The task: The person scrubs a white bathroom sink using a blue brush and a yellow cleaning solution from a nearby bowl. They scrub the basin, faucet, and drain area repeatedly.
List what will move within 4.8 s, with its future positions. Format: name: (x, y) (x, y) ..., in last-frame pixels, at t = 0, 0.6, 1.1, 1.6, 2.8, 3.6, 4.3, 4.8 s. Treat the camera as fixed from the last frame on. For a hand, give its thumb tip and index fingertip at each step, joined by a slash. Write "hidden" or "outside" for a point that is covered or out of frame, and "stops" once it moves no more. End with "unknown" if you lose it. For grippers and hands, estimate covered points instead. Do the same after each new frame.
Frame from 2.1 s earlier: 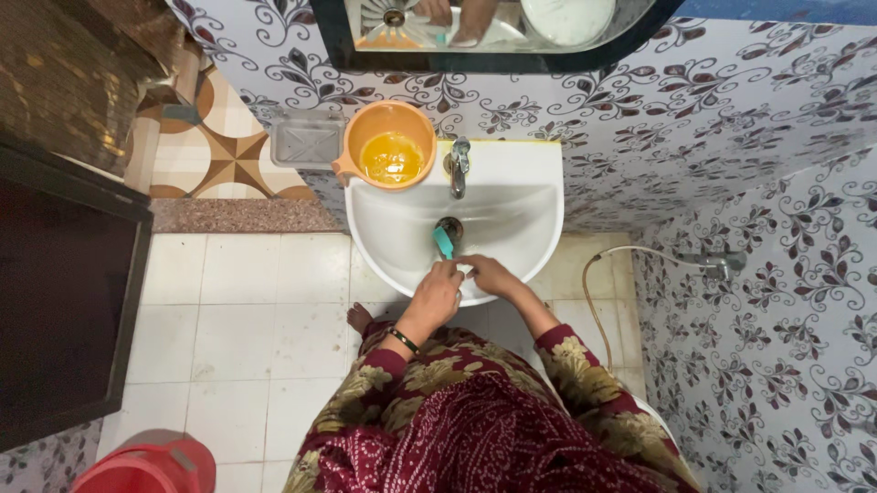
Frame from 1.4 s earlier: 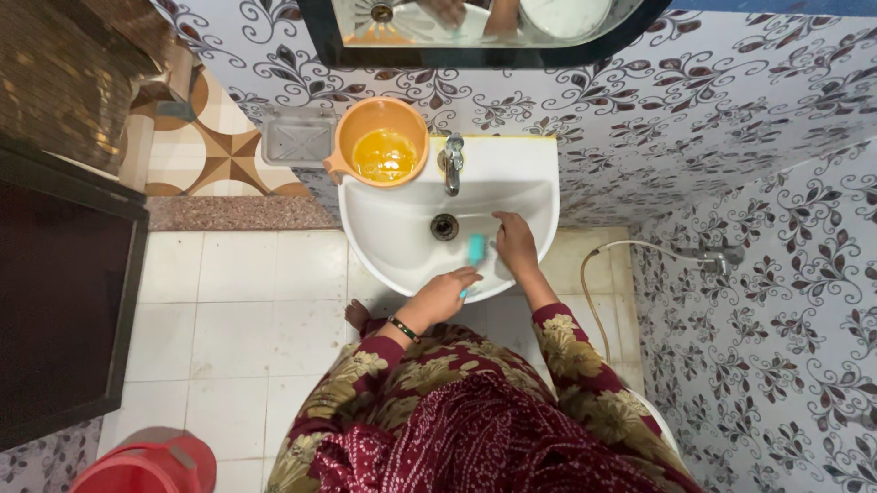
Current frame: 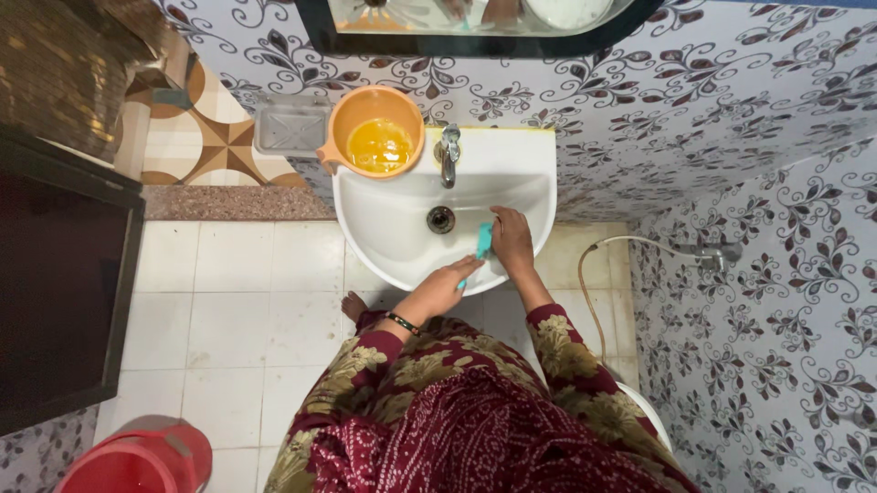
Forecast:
turquoise scrub brush: (478, 256) (433, 255) (431, 249) (435, 247) (436, 244) (424, 237) (452, 259) (419, 246)
left hand: (459, 285)/(478, 263) (430, 285)/(443, 269) (426, 271)/(440, 258) (429, 278)/(442, 263) (430, 269)/(446, 249) (437, 267)/(439, 259) (441, 284)/(458, 260) (424, 279)/(436, 261)

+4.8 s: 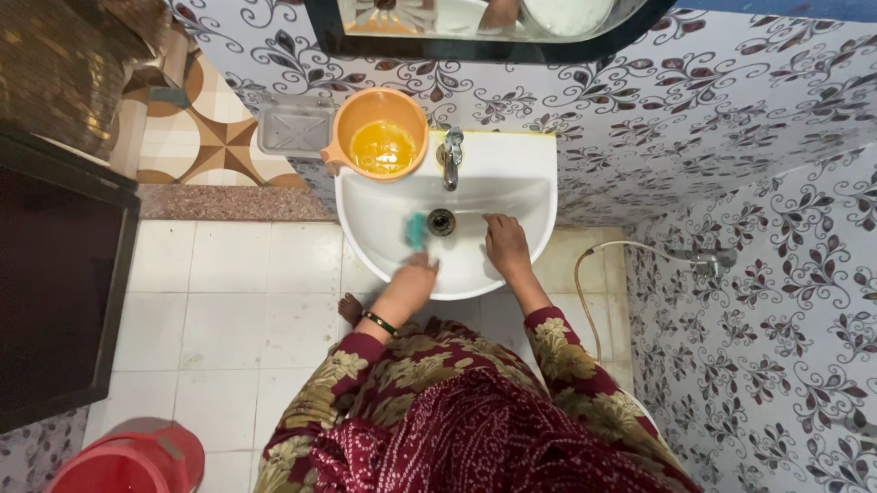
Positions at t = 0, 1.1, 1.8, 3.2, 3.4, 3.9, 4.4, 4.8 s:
turquoise scrub brush: (417, 246) (447, 259) (447, 249) (402, 230) (463, 266) (403, 231) (478, 250) (427, 254)
left hand: (421, 280)/(433, 262) (432, 289)/(457, 265) (441, 281)/(460, 259) (421, 269)/(427, 248) (444, 296)/(465, 274) (413, 267)/(424, 244) (455, 286)/(478, 261) (438, 285)/(441, 267)

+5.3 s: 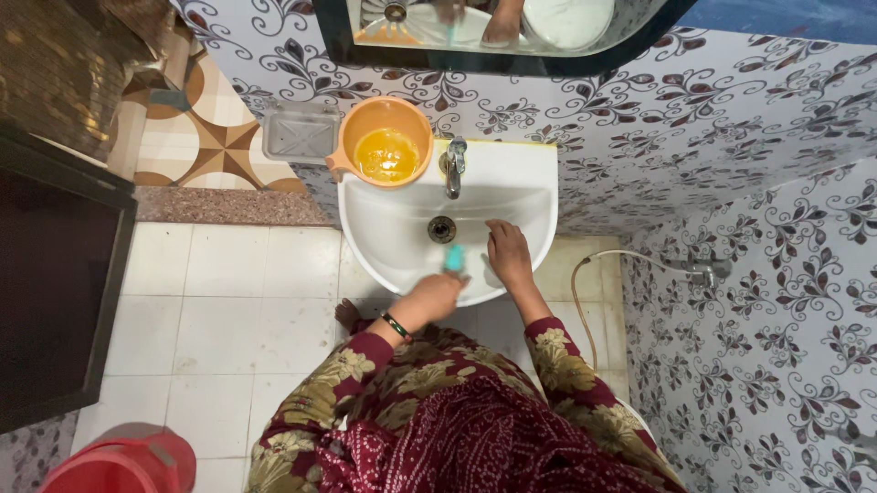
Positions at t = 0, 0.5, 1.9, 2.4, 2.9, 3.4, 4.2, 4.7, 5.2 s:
turquoise scrub brush: (451, 274) (397, 241) (422, 238) (451, 262) (451, 259) (415, 249) (453, 275) (418, 251) (431, 257)
left hand: (448, 294)/(458, 282) (424, 284)/(424, 267) (429, 276)/(438, 261) (443, 291)/(457, 272) (441, 289)/(459, 265) (431, 284)/(437, 267) (437, 300)/(452, 285) (421, 282)/(434, 262) (433, 286)/(444, 270)

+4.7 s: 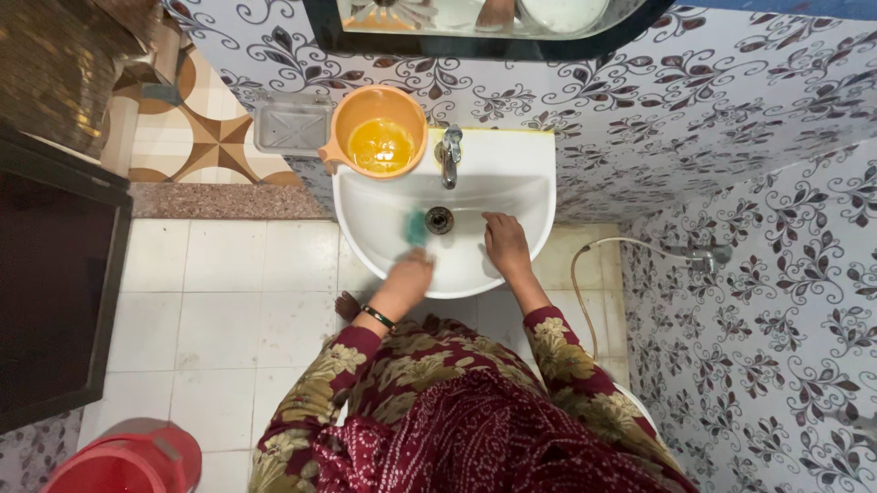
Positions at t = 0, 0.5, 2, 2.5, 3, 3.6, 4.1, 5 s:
turquoise scrub brush: (417, 245) (429, 250) (398, 248) (455, 269) (399, 235) (467, 258) (392, 234) (460, 266)
left hand: (420, 275)/(433, 255) (432, 279)/(443, 263) (427, 281)/(425, 273) (445, 293)/(451, 285) (416, 279)/(423, 261) (446, 290)/(468, 271) (430, 275)/(426, 257) (442, 292)/(461, 275)

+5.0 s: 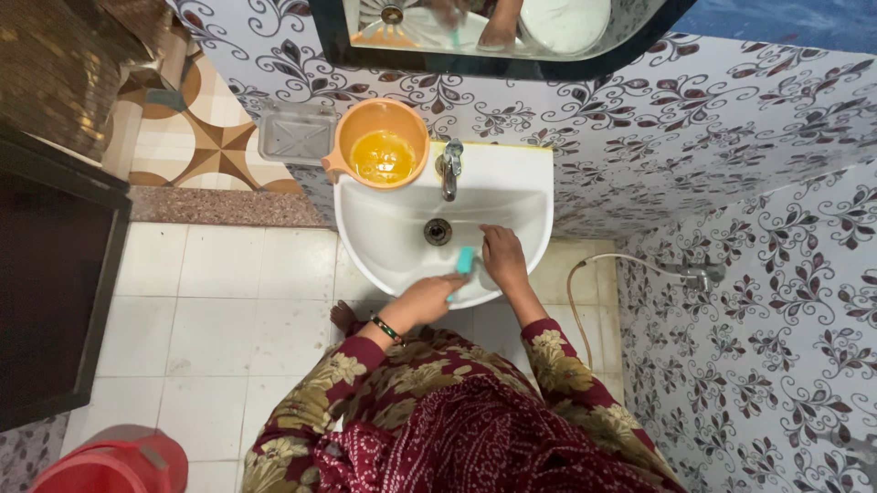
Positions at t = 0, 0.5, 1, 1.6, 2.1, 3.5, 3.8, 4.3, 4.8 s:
turquoise scrub brush: (459, 274) (444, 256) (509, 235) (395, 166) (519, 174) (503, 207) (501, 199) (492, 201) (527, 204)
left hand: (441, 299)/(460, 283) (444, 277)/(446, 259) (431, 243)/(423, 218) (409, 224)/(389, 196) (433, 226)/(439, 206) (451, 198)/(452, 190) (450, 195)/(450, 188) (447, 182)/(455, 178) (447, 186)/(453, 179)
right hand: (486, 241)/(481, 227) (463, 276)/(453, 253) (515, 248)/(512, 235) (408, 182)/(396, 170) (522, 191)/(519, 176) (510, 233)/(504, 213) (508, 226)/(501, 205) (506, 226)/(498, 205) (523, 231)/(519, 208)

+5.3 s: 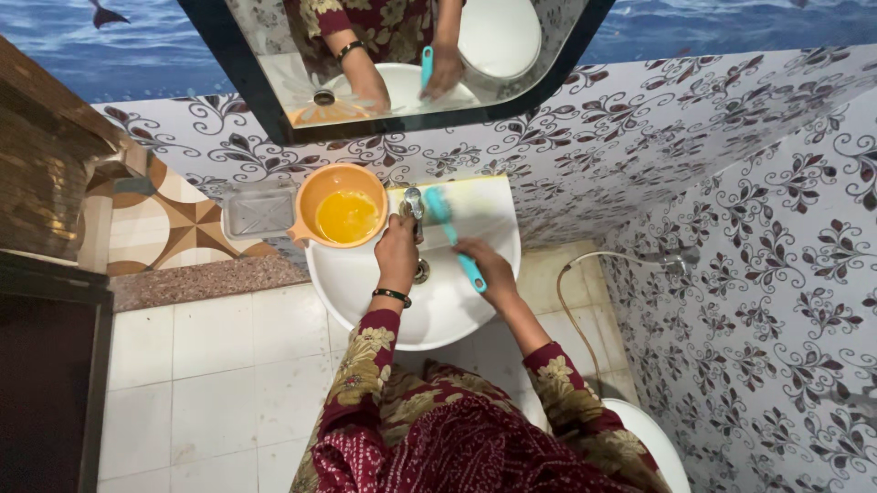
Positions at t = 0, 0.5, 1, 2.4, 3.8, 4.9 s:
turquoise scrub brush: (455, 240) (487, 233) (468, 232) (446, 242) (477, 231) (497, 235)
right hand: (478, 265)/(463, 244) (491, 260)/(481, 239) (480, 252)/(466, 234) (468, 263)/(453, 244) (487, 259)/(476, 238) (503, 260)/(496, 241)

